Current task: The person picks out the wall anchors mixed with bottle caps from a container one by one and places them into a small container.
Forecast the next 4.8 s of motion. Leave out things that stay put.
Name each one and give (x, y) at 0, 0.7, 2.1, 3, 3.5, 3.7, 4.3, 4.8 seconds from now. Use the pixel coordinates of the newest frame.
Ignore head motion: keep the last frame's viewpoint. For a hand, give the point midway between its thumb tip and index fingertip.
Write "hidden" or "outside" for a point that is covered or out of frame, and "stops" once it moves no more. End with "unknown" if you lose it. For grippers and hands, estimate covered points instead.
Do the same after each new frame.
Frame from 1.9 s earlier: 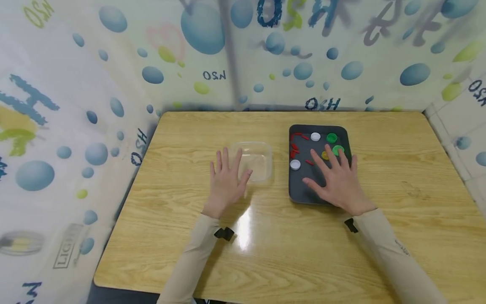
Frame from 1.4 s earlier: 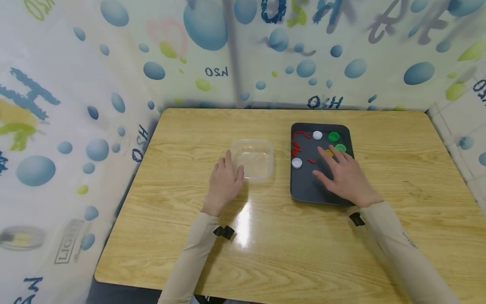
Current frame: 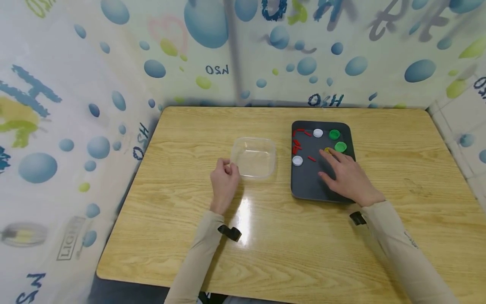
red wall anchor: (312, 159) (312, 159) (312, 159) (311, 159) (313, 158) (315, 156) (314, 152) (300, 147)
right hand: (317, 163) (319, 162) (310, 157) (308, 159) (309, 158) (310, 157) (310, 153) (298, 150)

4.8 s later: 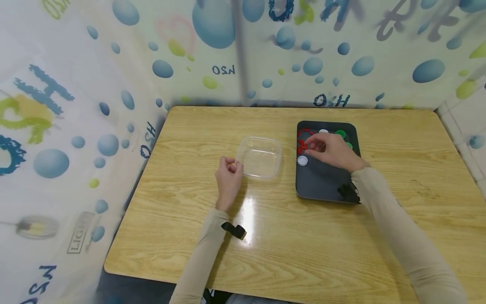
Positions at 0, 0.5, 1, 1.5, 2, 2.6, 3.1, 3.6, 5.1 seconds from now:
red wall anchor: (305, 147) (293, 146) (277, 147) (265, 149) (258, 152) (254, 158) stops
right hand: (303, 149) (289, 148) (273, 149) (262, 152) (254, 154) (257, 154) (273, 146) (297, 141) (301, 148)

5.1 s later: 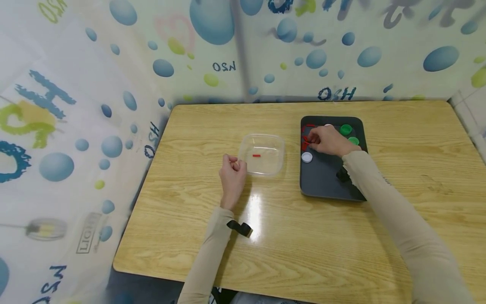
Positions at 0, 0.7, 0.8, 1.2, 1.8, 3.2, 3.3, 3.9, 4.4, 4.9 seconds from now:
red wall anchor: (307, 143) (307, 142) (308, 142) (308, 142) (306, 138) (269, 145) (268, 146) (263, 149) (264, 158) (264, 158)
right hand: (305, 144) (305, 144) (306, 144) (307, 144) (305, 138) (269, 146) (268, 147) (263, 150) (269, 146) (277, 143)

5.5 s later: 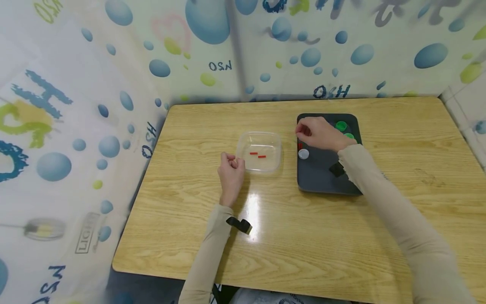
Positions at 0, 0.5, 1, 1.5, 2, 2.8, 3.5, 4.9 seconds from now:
red wall anchor: hidden (302, 136) (302, 136) (302, 136) (303, 136) (306, 135) (303, 132) (260, 139)
right hand: (293, 135) (307, 133) (302, 135) (301, 137) (302, 136) (307, 135) (302, 133) (260, 139)

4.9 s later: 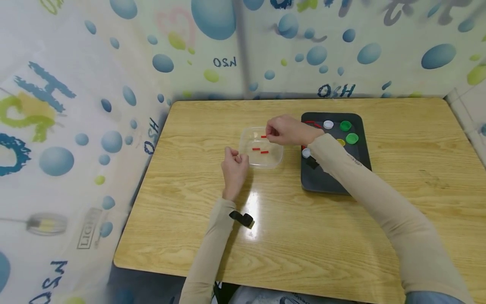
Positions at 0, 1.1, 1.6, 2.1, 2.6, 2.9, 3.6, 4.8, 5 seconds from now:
right hand: (265, 137) (271, 134) (291, 130) (307, 126) (316, 123) (319, 124) (314, 126) stops

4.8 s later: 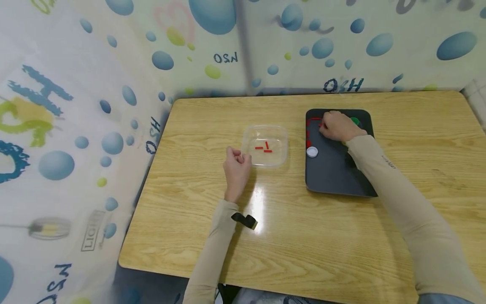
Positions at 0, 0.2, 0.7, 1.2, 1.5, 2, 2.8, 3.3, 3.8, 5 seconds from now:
red wall anchor: (321, 124) (322, 125) (323, 126) (319, 124) (314, 121) (297, 125) (271, 133) (265, 139) (266, 156) (266, 156)
right hand: (321, 129) (320, 127) (319, 127) (318, 124) (314, 122) (295, 124) (271, 133) (264, 138) (265, 138) (314, 126)

